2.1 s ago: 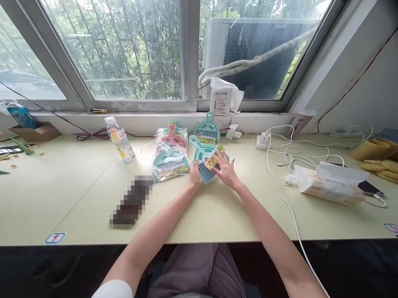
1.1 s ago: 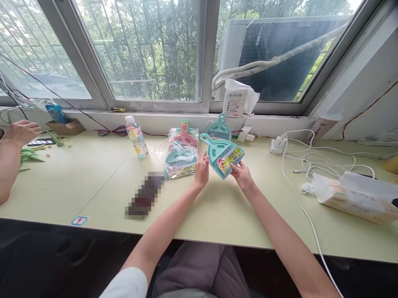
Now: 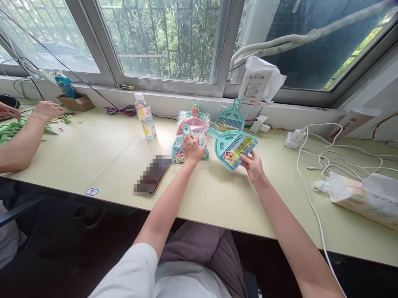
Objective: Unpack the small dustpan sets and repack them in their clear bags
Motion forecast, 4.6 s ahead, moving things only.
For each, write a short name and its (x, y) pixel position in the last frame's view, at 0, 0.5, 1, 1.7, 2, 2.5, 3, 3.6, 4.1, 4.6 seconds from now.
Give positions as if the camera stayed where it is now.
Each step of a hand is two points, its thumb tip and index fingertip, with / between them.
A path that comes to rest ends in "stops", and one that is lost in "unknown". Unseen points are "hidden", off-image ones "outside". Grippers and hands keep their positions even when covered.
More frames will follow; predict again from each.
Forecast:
clear plastic bag: (189, 146) (192, 145) (204, 139) (216, 133) (216, 131) (221, 126) (227, 124) (234, 129) (236, 129) (241, 132)
left hand: (205, 143)/(199, 143) (196, 145)/(200, 142) (202, 144)/(207, 138) (209, 146)/(217, 140) (203, 147)/(214, 141) (217, 148)/(224, 138) (215, 137)/(212, 133) (230, 148)/(230, 143) (231, 153)/(227, 145) (233, 155)/(228, 145)
right hand: (241, 155)/(244, 150) (237, 156)/(240, 151) (239, 155)/(242, 151) (243, 152)/(246, 148) (242, 153)/(245, 148) (238, 153)/(241, 149) (241, 152)/(243, 147) (242, 151)/(245, 146) (243, 151)/(244, 148) (248, 151)/(252, 148)

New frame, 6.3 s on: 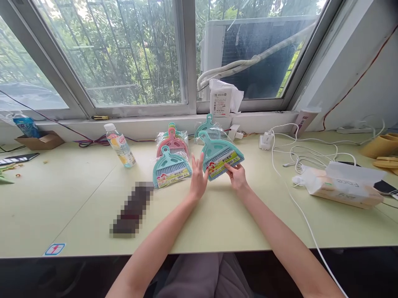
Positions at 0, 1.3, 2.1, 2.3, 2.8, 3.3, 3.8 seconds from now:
teal dustpan and brush set with label: (221, 156) (219, 156) (218, 157) (219, 156) (219, 156) (223, 153) (211, 159)
clear plastic bag: (218, 145) (216, 149) (214, 149) (216, 149) (217, 149) (220, 148) (211, 157)
left hand: (208, 170)/(201, 154) (210, 166)/(208, 166) (205, 168)/(206, 166) (209, 169)/(210, 168) (212, 168)/(208, 163) (221, 171)/(224, 169) (195, 157)/(204, 157)

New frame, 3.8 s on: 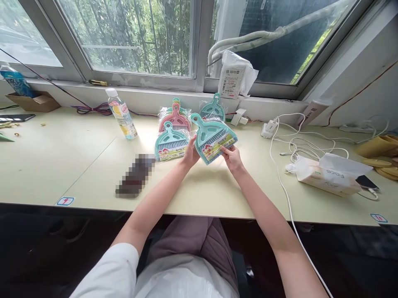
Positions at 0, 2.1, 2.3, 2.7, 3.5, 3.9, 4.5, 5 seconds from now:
teal dustpan and brush set with label: (213, 138) (210, 140) (212, 141) (214, 144) (215, 144) (213, 146) (214, 145) (221, 138)
clear plastic bag: (213, 137) (211, 143) (212, 144) (215, 146) (215, 147) (213, 148) (214, 146) (221, 139)
left hand: (198, 135)/(206, 136) (201, 147)/(202, 145) (202, 147)/(203, 146) (208, 154)/(209, 154) (206, 151)/(208, 149) (206, 149)/(209, 148) (207, 157)/(208, 150) (214, 155)/(202, 133)

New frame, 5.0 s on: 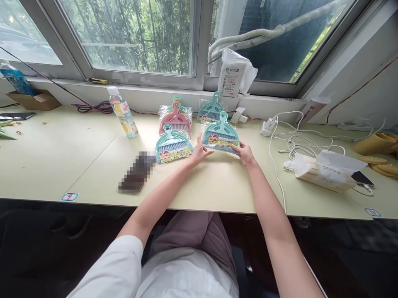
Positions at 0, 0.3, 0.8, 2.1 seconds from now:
teal dustpan and brush set with label: (221, 136) (217, 136) (222, 131) (172, 139)
clear plastic bag: (221, 137) (217, 136) (222, 131) (172, 139)
left hand: (214, 152)/(202, 130) (202, 141)/(203, 140) (207, 152)/(201, 135) unknown
right hand: (232, 146)/(232, 141) (227, 147)/(227, 142) (232, 144)/(232, 139) (187, 145)/(189, 135)

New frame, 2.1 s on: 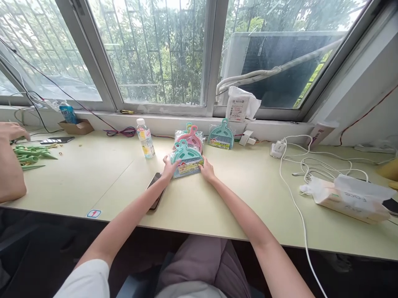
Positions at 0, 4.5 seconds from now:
teal dustpan and brush set with label: (186, 159) (189, 139)
clear plastic bag: (186, 159) (189, 139)
stack of bagged pink and green dustpan sets: (190, 140) (190, 129)
right hand: (200, 165)/(202, 156) (201, 142)/(207, 142)

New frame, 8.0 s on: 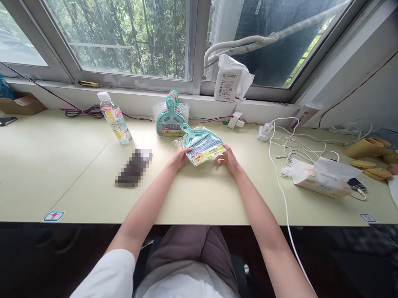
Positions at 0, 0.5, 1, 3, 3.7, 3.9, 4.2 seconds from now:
teal dustpan: (203, 144) (199, 142) (201, 141) (213, 151) (216, 167) (212, 160) (208, 163)
small teal brush: (203, 144) (199, 143) (201, 142) (213, 151) (215, 165) (241, 151) (242, 164)
colorful label card: (207, 153) (221, 152) (242, 145) stops
clear plastic bag: (201, 144) (196, 145) (198, 143) (184, 149) stops
left hand: (194, 149)/(194, 142) (191, 147)/(189, 141) (193, 145)/(190, 137) (206, 148)/(204, 143) (209, 153)/(213, 151) (203, 149)/(206, 148) (195, 151)/(197, 152)
right hand: (224, 144)/(218, 146) (226, 146)/(228, 148) (232, 141)/(229, 141) (231, 145)/(233, 141) (214, 155)/(216, 157) (234, 138)/(232, 146) (239, 151)/(241, 154)

